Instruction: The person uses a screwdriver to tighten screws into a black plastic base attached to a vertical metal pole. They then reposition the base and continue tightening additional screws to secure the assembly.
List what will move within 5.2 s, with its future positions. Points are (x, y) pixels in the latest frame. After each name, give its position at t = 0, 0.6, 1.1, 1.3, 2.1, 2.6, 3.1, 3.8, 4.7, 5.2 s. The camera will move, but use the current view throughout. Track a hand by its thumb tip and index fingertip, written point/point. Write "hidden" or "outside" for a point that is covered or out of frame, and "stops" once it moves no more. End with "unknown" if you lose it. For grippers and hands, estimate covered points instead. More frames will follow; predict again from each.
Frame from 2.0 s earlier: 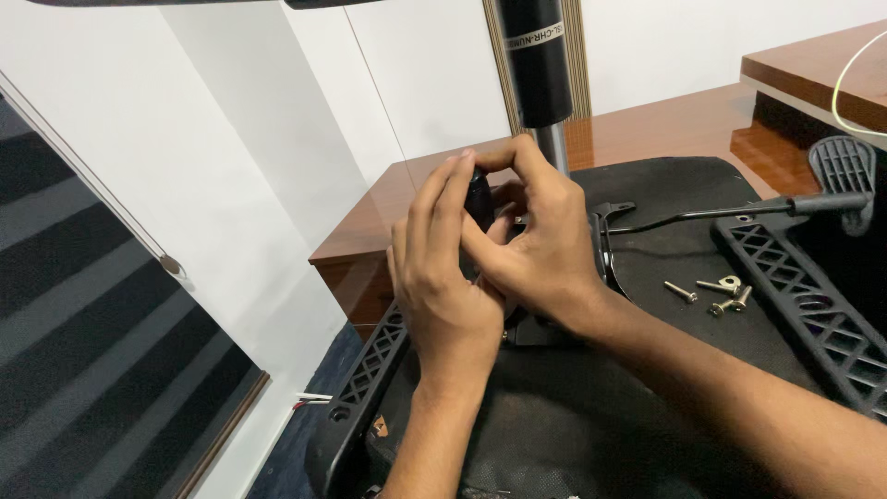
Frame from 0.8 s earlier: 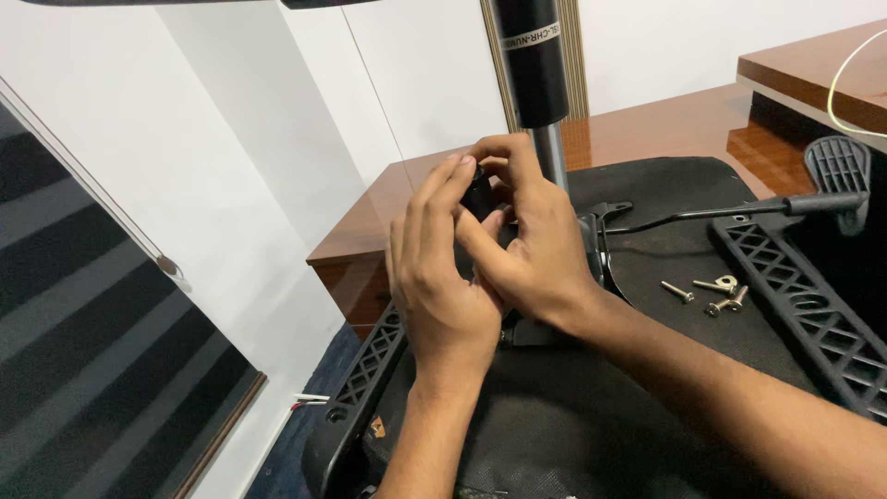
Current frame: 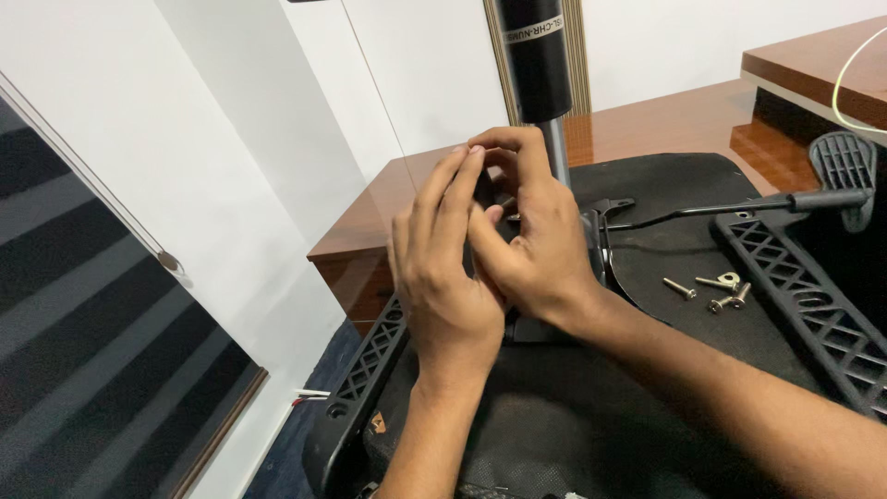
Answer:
black-handled screwdriver: (482, 194) (485, 189) (482, 198) (488, 186) (475, 199) (474, 207) (474, 188) (476, 187) (481, 187) (469, 213)
right hand: (468, 199)/(482, 139) (466, 198)/(471, 156) (459, 197)/(478, 160) (470, 191)/(467, 162) (456, 210)/(454, 159) (451, 210)/(480, 156) (474, 200)/(474, 153) (472, 200)/(477, 145) (481, 203)/(495, 148) (446, 221)/(482, 164)

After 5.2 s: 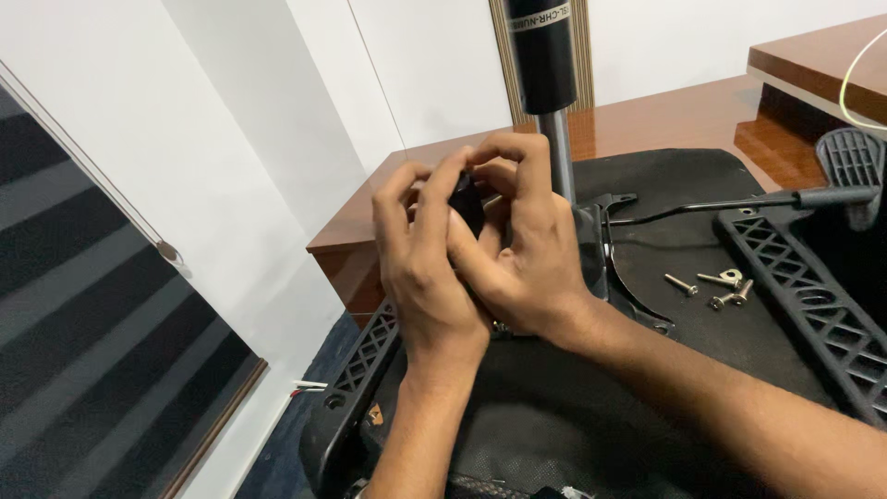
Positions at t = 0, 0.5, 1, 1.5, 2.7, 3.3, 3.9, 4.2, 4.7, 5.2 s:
black-handled screwdriver: (468, 205) (462, 201) (464, 200) (472, 209) (465, 193) stops
left hand: (497, 216)/(459, 156) (482, 199)/(462, 146) (487, 213)/(439, 138) (484, 257)/(456, 208) (496, 327)/(486, 313) (493, 332)/(495, 300) (496, 332)/(490, 301) (486, 334)/(492, 299) (494, 326)/(491, 297) (489, 328)/(490, 317)
right hand: (445, 213)/(482, 155) (447, 214)/(488, 150) (437, 207)/(452, 154) (425, 206)/(444, 157) (443, 202)/(447, 129) (426, 187)/(446, 132) (430, 190)/(454, 130) (439, 187)/(442, 108) (430, 204)/(450, 128) (439, 204)/(446, 126)

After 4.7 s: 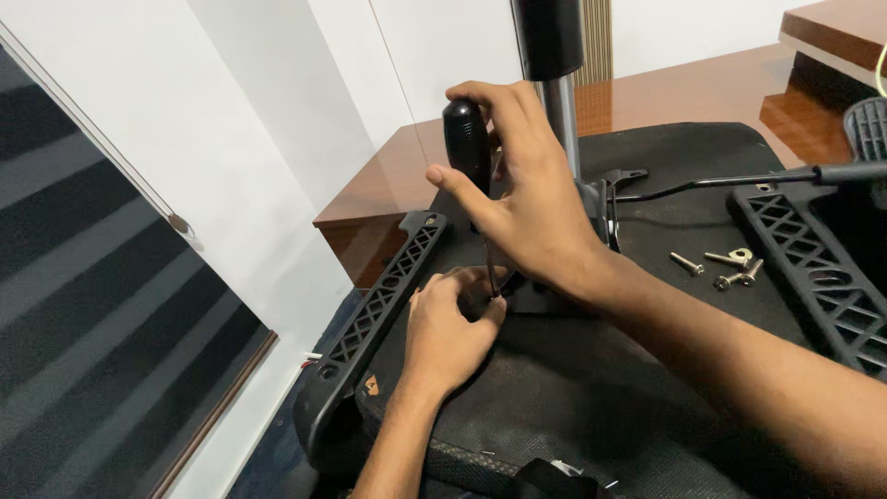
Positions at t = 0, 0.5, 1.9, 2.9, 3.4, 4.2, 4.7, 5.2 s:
left hand: (501, 303)/(499, 274) (495, 305)/(497, 295) (485, 298)/(495, 287) (485, 296)/(490, 285) (491, 301)/(497, 289) (492, 279)/(507, 277) stops
right hand: (435, 175)/(456, 93) (443, 174)/(451, 89) (467, 176)/(460, 96) (439, 174)/(455, 92) (466, 169)/(461, 92) (443, 170)/(455, 80) (446, 172)/(453, 84) (466, 164)/(460, 90)

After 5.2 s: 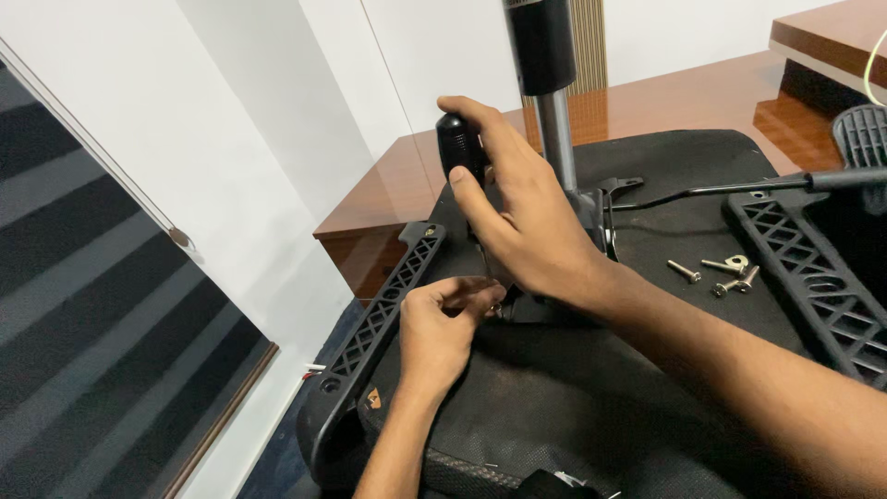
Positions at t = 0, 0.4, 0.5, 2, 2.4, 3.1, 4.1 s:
black-handled screwdriver: (467, 162) (464, 174) (459, 170) (466, 177) (479, 157) (492, 154) (489, 156)
left hand: (492, 293)/(498, 285) (492, 294)/(495, 285) (490, 290)/(496, 283) (503, 313)/(500, 301) (517, 306)/(486, 307) (499, 310)/(501, 293) (498, 309)/(501, 303)
right hand: (460, 179)/(453, 107) (437, 192)/(443, 104) (436, 186)/(450, 86) (436, 197)/(446, 114) (459, 170)/(464, 85) (469, 159)/(480, 86) (463, 161)/(478, 88)

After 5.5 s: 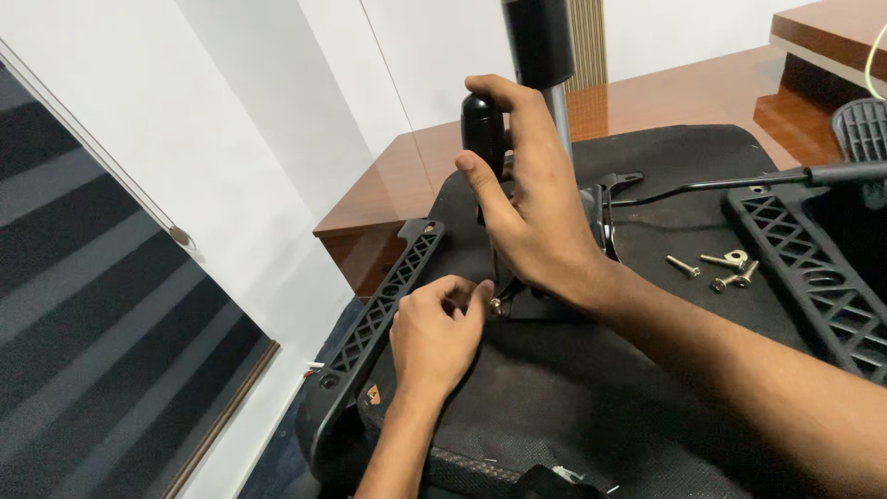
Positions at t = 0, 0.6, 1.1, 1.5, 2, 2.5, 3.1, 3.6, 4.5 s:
left hand: (489, 286)/(474, 302) (501, 308)/(497, 297) (488, 304)/(490, 297) (494, 308)/(499, 295) (506, 303)/(478, 312) (496, 310)/(499, 299) (506, 299)/(499, 295) (503, 307)/(488, 305) (504, 308)/(491, 301)

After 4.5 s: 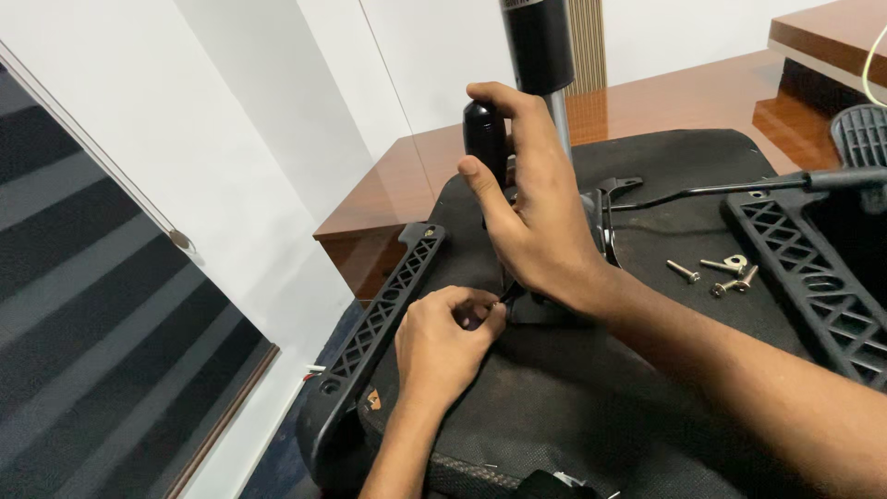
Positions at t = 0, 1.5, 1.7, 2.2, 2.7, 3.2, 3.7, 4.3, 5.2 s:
left hand: (505, 312)/(491, 304) (498, 313)/(498, 305) (497, 313)/(499, 299) (502, 304)/(491, 298) (493, 313)/(473, 265) (502, 308)/(475, 269) (508, 302)/(495, 302) (495, 311)/(499, 292) (510, 309)/(491, 309)

